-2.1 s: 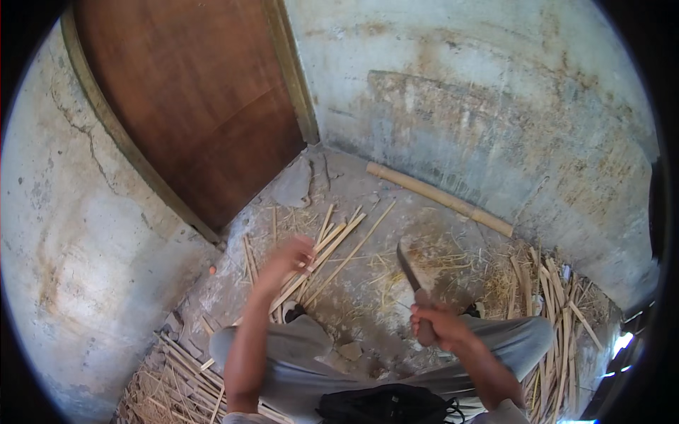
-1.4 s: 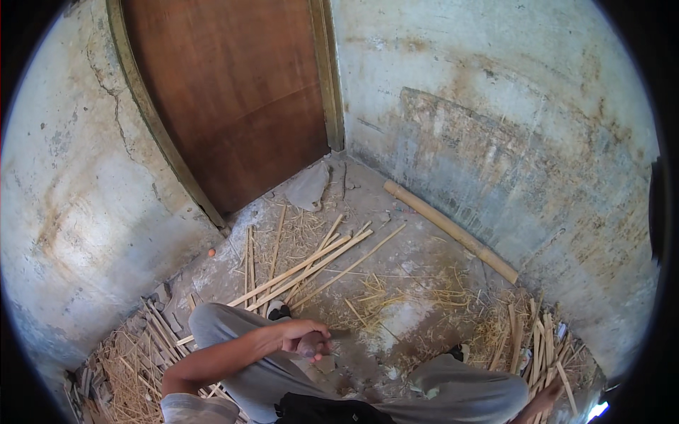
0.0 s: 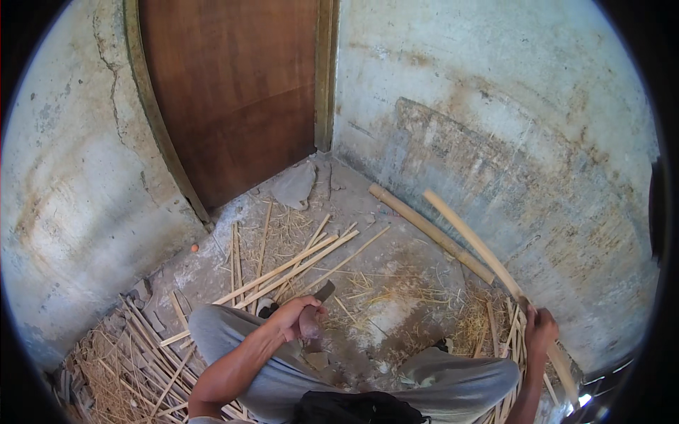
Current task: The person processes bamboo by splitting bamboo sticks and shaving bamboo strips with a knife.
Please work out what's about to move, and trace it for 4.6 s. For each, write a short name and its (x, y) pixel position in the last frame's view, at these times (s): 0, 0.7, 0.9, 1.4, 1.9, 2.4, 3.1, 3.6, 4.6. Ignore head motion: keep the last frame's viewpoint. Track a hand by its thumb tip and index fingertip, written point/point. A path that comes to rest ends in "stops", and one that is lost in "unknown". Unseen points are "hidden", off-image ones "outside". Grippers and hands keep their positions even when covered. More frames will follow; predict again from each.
machete with wooden handle: (316, 305) (291, 220) (298, 231) (306, 245) (358, 273) (342, 250) (379, 269) (412, 246) (431, 291)
wide bamboo slat: (513, 288) (358, 268) (346, 285) (344, 293) (323, 300) (329, 313) (332, 313) (339, 287) (362, 246)
left hand: (319, 304)/(323, 310) (309, 255)/(309, 243) (310, 266)/(312, 257) (317, 278)/(315, 269) (359, 304)/(349, 299) (355, 286)/(343, 277) (362, 304)/(350, 262) (232, 230)/(247, 234) (303, 159)/(324, 177)
right hand: (534, 308)/(537, 316) (405, 275)/(410, 278) (384, 282)/(388, 285) (374, 287)/(383, 293) (360, 292)/(359, 298) (357, 308)/(357, 309) (355, 319)/(365, 306) (386, 295)/(393, 292) (428, 302)/(434, 312)

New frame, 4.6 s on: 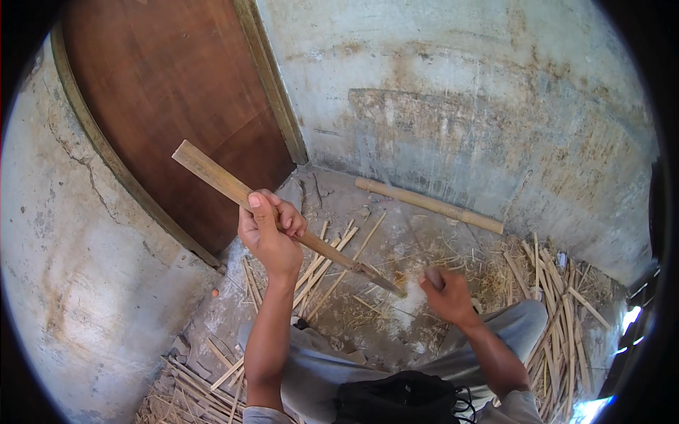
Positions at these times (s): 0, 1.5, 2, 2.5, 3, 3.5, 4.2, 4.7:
machete with wooden handle: (428, 265) (384, 251) (384, 295) (372, 260) (369, 273) (383, 297) (352, 270) (373, 291)
wide bamboo slat: (324, 248) (341, 208) (331, 218) (335, 217) (328, 229) (321, 226) (303, 229) (300, 229)
left hand: (247, 195)/(273, 201) (303, 125)/(330, 150) (272, 133)/(303, 153) (286, 127)/(315, 150) (266, 144)/(298, 164) (255, 141)/(288, 160) (233, 157)/(268, 173) (235, 156)/(271, 172)
right hand: (427, 276)/(438, 284) (396, 279)/(396, 295) (390, 310)/(399, 313) (382, 285)/(389, 300) (377, 290)/(386, 303) (385, 313)/(393, 324) (363, 299)/(377, 308) (378, 315)/(384, 328)

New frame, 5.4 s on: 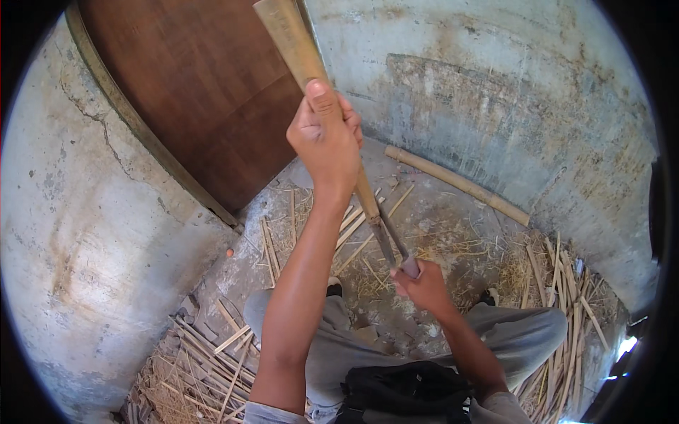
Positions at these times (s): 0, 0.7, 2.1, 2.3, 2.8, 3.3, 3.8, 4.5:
machete with wooden handle: (395, 236) (392, 230) (393, 244) (396, 231) (393, 239) (397, 263) (410, 292) (419, 226)
wide bamboo slat: (361, 182) (363, 178) (353, 188) (368, 189) (356, 185) (344, 184) (343, 183) (371, 163)
left hand: (311, 81)/(345, 111) (310, 75)/(344, 107) (295, 95)/(334, 122) (318, 82)/(355, 114) (300, 86)/(339, 115) (279, 89)/(316, 115) (274, 85)/(311, 114) (340, 65)/(349, 75)
right hand: (394, 275)/(404, 284) (395, 277)/(401, 286) (396, 292)/(404, 301) (394, 287)/(399, 296) (395, 285)/(401, 294) (402, 300)/(406, 306) (417, 321)/(422, 323) (423, 278)/(428, 285)

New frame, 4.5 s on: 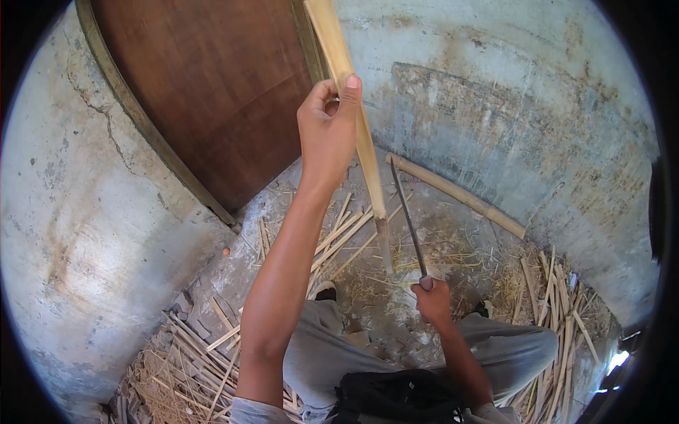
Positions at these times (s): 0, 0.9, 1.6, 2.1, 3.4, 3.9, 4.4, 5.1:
machete with wooden handle: (414, 235) (412, 241) (403, 275) (470, 226) (432, 232) (414, 213) (392, 249) (398, 231)
wide bamboo slat: (371, 175) (396, 180) (393, 190) (382, 191) (359, 206) (336, 206) (354, 206) (365, 207)
left hand: (346, 77)/(354, 87) (401, 65)/(383, 76) (386, 61)/(374, 105) (377, 70)/(367, 110) (350, 103)/(341, 122) (309, 115)/(294, 127) (341, 113)/(330, 122) (355, 108)/(346, 116)
right hand: (416, 287)/(421, 294) (411, 287)/(413, 296) (399, 307)/(405, 315) (420, 273)/(420, 281) (398, 288)/(404, 298) (409, 276)/(414, 290) (395, 293)/(402, 303) (399, 287)/(405, 298)

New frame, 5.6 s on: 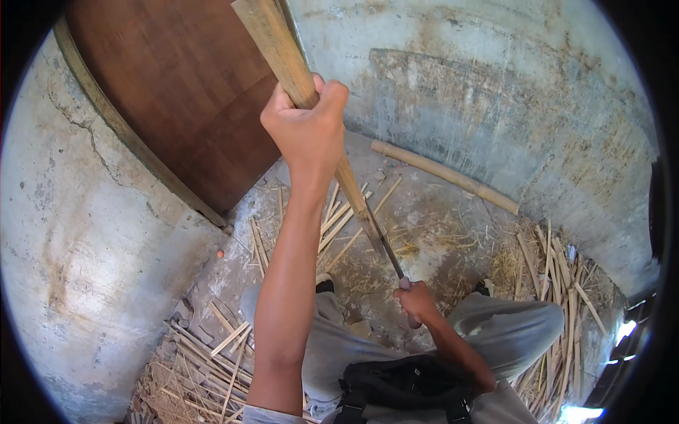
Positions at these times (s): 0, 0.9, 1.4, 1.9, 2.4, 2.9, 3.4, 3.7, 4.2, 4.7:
machete with wooden handle: (392, 257) (391, 237) (385, 234) (401, 277) (389, 237) (391, 231) (389, 225) (397, 245) (393, 243) (393, 235)
wide bamboo slat: (349, 184) (366, 179) (357, 177) (347, 175) (360, 171) (364, 180) (369, 179) (374, 180) (365, 180) (368, 179)
left hand: (334, 83)/(324, 91) (360, 72)/(349, 78) (339, 71)/(328, 78) (332, 77)/(317, 84) (355, 72)/(335, 78) (357, 83)/(339, 88) (367, 85)/(349, 88) (374, 80)/(356, 86) (366, 80)/(347, 85) (369, 75)/(357, 84)
right hand: (396, 291)/(400, 299) (392, 280)/(396, 286) (393, 280)/(399, 288) (409, 306)/(412, 312) (392, 286)/(395, 292) (396, 276)/(404, 282) (392, 273)/(400, 281) (398, 284)/(404, 292) stops

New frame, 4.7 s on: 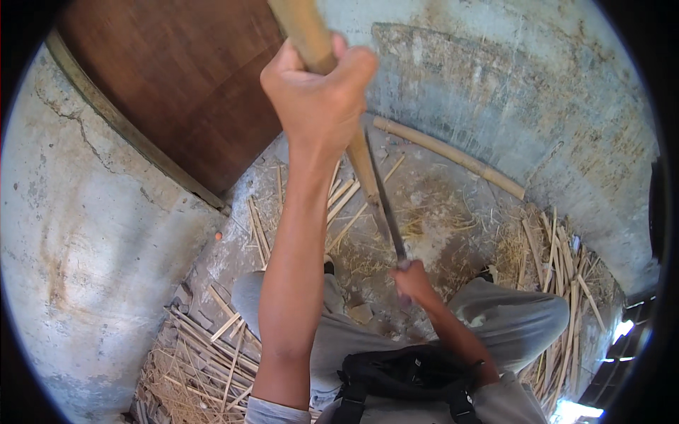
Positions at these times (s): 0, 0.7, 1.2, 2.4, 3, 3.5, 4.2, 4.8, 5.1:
machete with wooden handle: (390, 220) (388, 241) (396, 249) (403, 267) (408, 272) (393, 254) (408, 281) (398, 250) (412, 235)
wide bamboo slat: (362, 164) (347, 168) (346, 164) (341, 164) (355, 161) (355, 157) (357, 164) (327, 169) (312, 167)
left hand: (361, 47)/(348, 57) (332, 63)/(316, 66) (329, 63)/(313, 63) (319, 58)/(302, 63) (335, 48)/(321, 53) (337, 35)/(319, 41) (330, 53)/(313, 58) (279, 63)/(268, 72) (263, 61)/(253, 76)
right hand: (392, 270)/(397, 278) (392, 278)/(398, 286) (398, 280)/(402, 285) (404, 294)/(409, 297) (409, 304)/(415, 300) (398, 292)/(401, 298) (410, 311)/(415, 313) (405, 290)/(409, 294) (411, 276)/(414, 280)

